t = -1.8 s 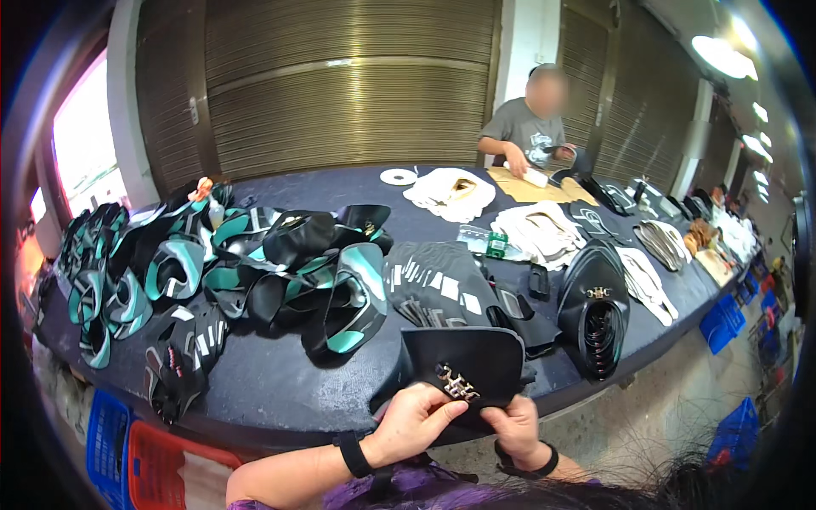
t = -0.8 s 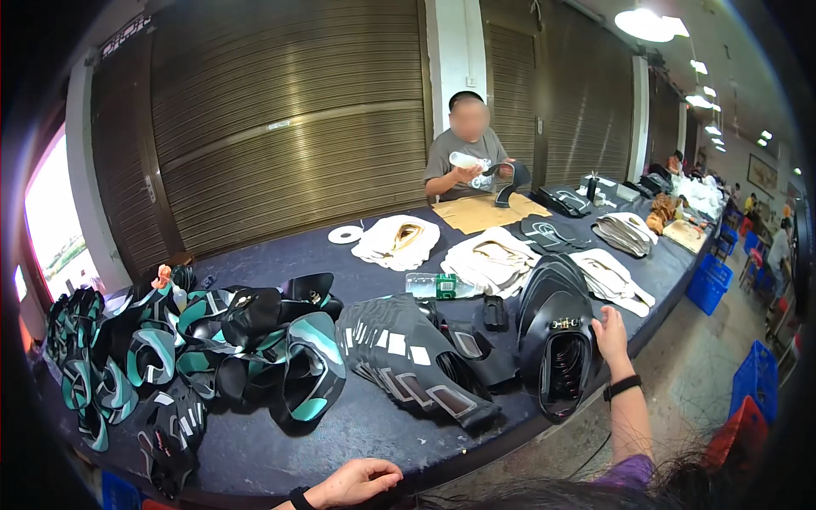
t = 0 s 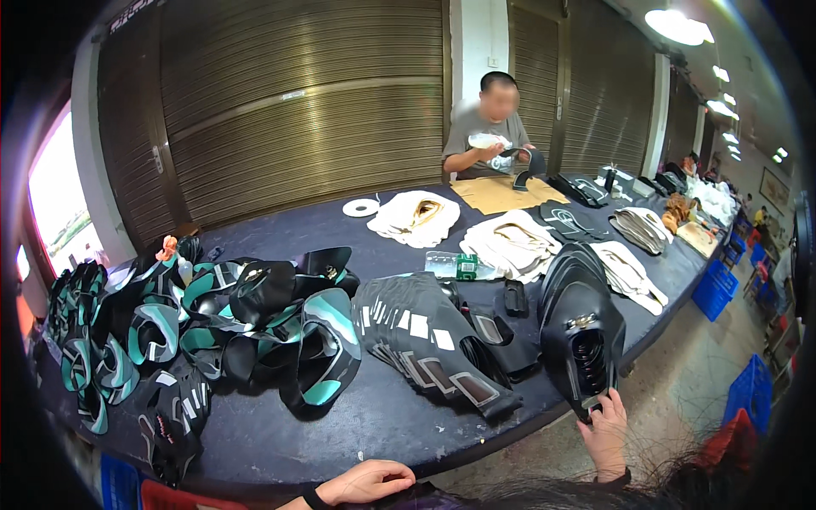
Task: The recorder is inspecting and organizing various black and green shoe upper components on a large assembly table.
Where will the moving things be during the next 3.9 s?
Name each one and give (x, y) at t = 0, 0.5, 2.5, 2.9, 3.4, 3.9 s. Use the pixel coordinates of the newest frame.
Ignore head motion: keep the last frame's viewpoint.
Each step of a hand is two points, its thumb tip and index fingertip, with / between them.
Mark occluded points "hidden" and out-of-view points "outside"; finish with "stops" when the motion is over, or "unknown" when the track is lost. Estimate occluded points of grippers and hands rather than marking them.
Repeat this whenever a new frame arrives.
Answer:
black shoe upper with gold buckle: (581, 337) (584, 342) (586, 319) stops
black shoe upper with gold buckle: (261, 289) (261, 289) (315, 381) (326, 394) (326, 401) (330, 400)
left hand: (410, 481)/(415, 479) (415, 489)/(417, 486) (355, 461)/(343, 451) (385, 492)/(367, 468) (359, 487)/(331, 457) (181, 444)/(163, 425)
right hand: (585, 423)/(596, 414) (588, 427)/(599, 423) (434, 453)/(430, 442) (389, 485)/(372, 466) (397, 474)/(385, 455) (386, 485)/(374, 474)

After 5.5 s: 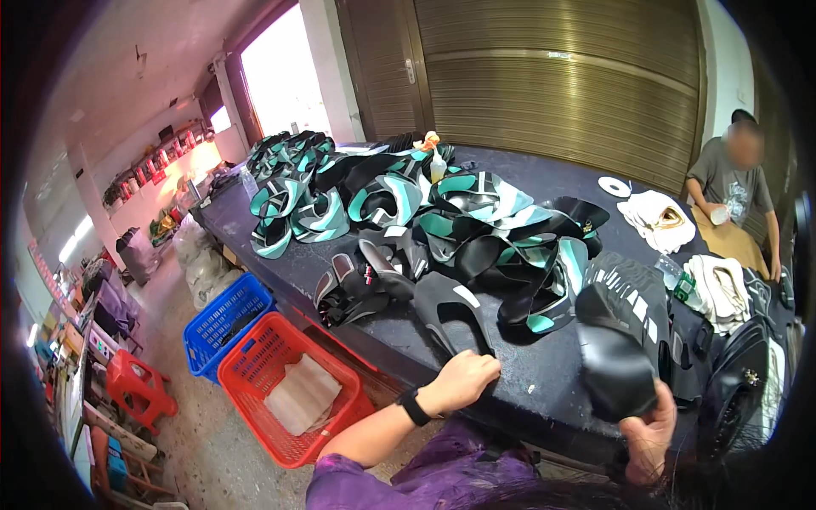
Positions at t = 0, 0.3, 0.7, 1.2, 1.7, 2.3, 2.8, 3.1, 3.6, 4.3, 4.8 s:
black shoe upper with gold buckle: (616, 357) (494, 317) (449, 366) (459, 358) (459, 361) (463, 361) (469, 364) (463, 360) (466, 355) (474, 357) (473, 348)
dark gray shoe lining piece: (449, 312) (433, 334) (475, 340) (486, 376) (484, 380) (484, 375) (491, 372) (486, 370) (482, 370) (477, 351) (480, 344)
left hand: (495, 377)/(495, 373) (476, 384)/(485, 371) (422, 356)/(428, 344) (458, 331)/(464, 313) (420, 343)/(448, 331) (425, 347)/(458, 333) (434, 347)/(466, 337) (423, 346)/(458, 335) (432, 331)/(455, 328) (474, 440)/(479, 412) (481, 412)/(484, 394)
right hand: (626, 422)/(641, 382) (519, 438)/(521, 425) (495, 440)/(490, 437) (492, 450)/(488, 442) (487, 456)/(479, 439) (507, 455)/(494, 444) (481, 419)/(479, 411) (485, 416)/(486, 413) (497, 430)/(491, 421) (493, 433)/(491, 415) (498, 408)/(493, 393)

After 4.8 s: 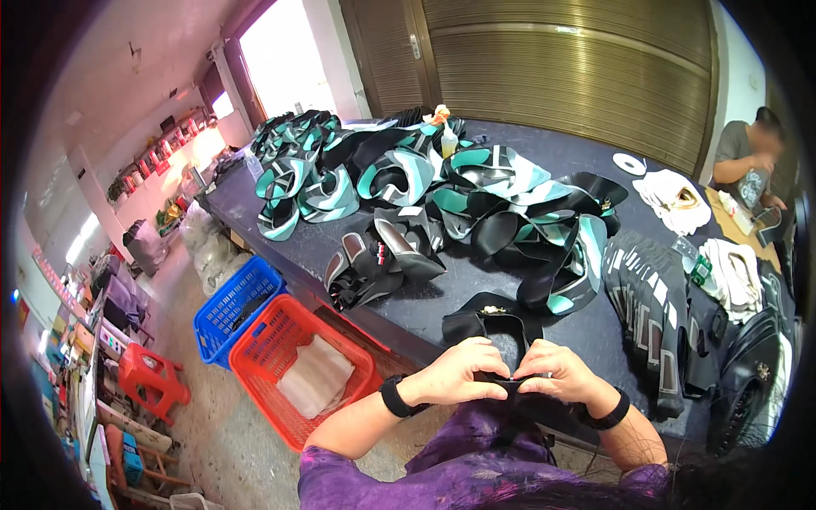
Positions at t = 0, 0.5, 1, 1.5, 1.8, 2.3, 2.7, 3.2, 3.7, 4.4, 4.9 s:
black shoe upper with gold buckle: (493, 331) (488, 330) (487, 330) (488, 330) (491, 330) (490, 332) (489, 335) (507, 356) (506, 368) (518, 379) (526, 376)
dark gray shoe lining piece: (500, 326) (498, 332) (498, 333) (500, 333) (501, 332) (500, 335) (500, 338) (492, 342) (485, 360) (490, 379) (520, 385)
left hand: (502, 399)/(505, 380) (505, 387)/(508, 372) (505, 389)/(507, 372) (507, 391)/(508, 375) (507, 397)/(506, 381) (509, 394)/(506, 384) (510, 408)/(499, 395) (494, 420)/(493, 403) (489, 431)/(482, 425) (487, 441)/(464, 443) (527, 471)/(514, 457)
right hand: (518, 395)/(514, 379) (518, 385)/(514, 370) (519, 387)/(514, 371) (520, 388)/(517, 374) (519, 391)/(518, 378) (520, 390)/(521, 377) (514, 396)/(518, 382) (539, 400)/(530, 396) (512, 379)/(495, 375) (541, 394)/(529, 382) (568, 376)/(557, 383)

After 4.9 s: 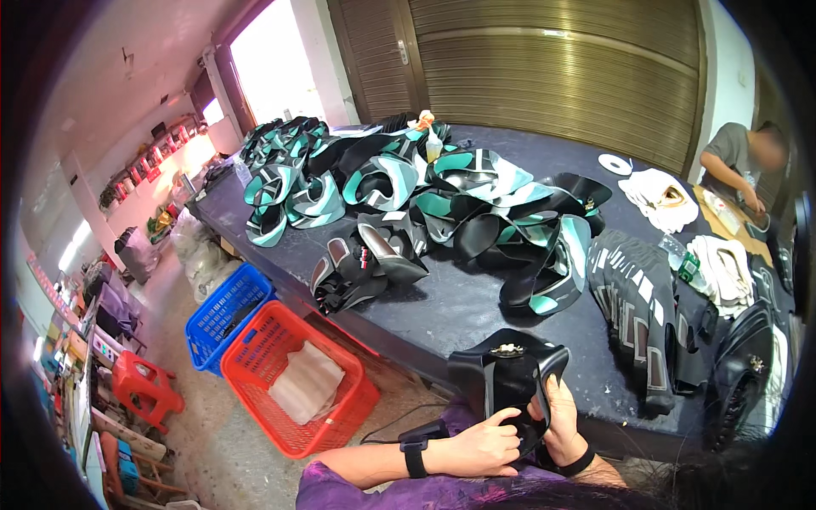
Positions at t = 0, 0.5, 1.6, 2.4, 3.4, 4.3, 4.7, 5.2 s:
black shoe upper with gold buckle: (510, 376) (505, 401) (505, 435) (517, 449) (519, 450) (543, 410) (547, 365) (571, 342)
dark gray shoe lining piece: (505, 385) (505, 416) (505, 441) (511, 470) (510, 463) (529, 372) (563, 412) (570, 348)
left hand: (514, 471)/(500, 457) (469, 354)/(466, 342) (476, 420)/(477, 402) (464, 448)/(470, 447) (473, 461)/(506, 410) (465, 419)/(509, 391) (497, 303)/(495, 283) (538, 417)/(564, 388)
right hand: (553, 375)/(543, 383) (538, 382)/(536, 374) (538, 461)/(523, 445) (554, 477)/(527, 469) (549, 486)/(518, 479) (602, 395)/(601, 374) (611, 358)/(604, 344) (600, 369)/(597, 356)

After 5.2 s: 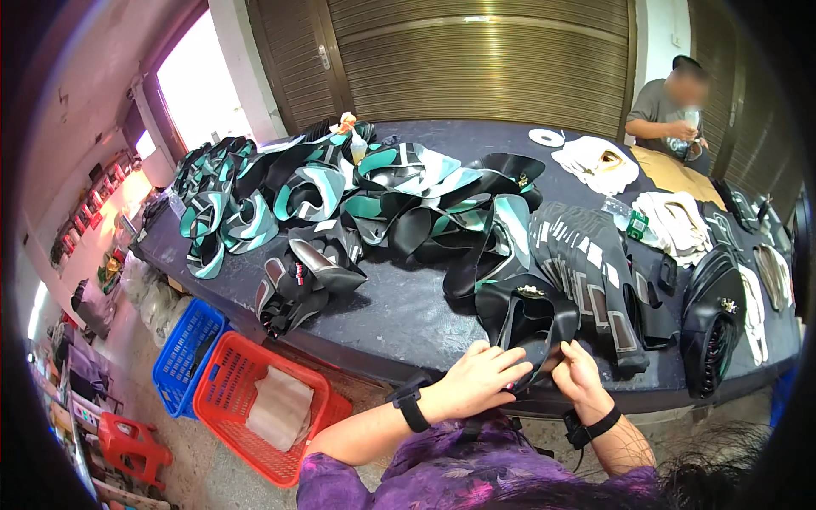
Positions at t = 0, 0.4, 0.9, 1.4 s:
black shoe upper with gold buckle: (527, 321) (527, 325) (515, 343) (522, 349)
dark gray shoe lining piece: (527, 328) (527, 327) (535, 344) (542, 351)
left hand: (508, 402)/(528, 369) (502, 397)/(507, 337) (483, 366)/(500, 363) (496, 364)/(523, 367)
right hand: (563, 342)/(557, 329) (513, 409)/(518, 385) (537, 421)/(548, 405) (549, 431)/(563, 416)

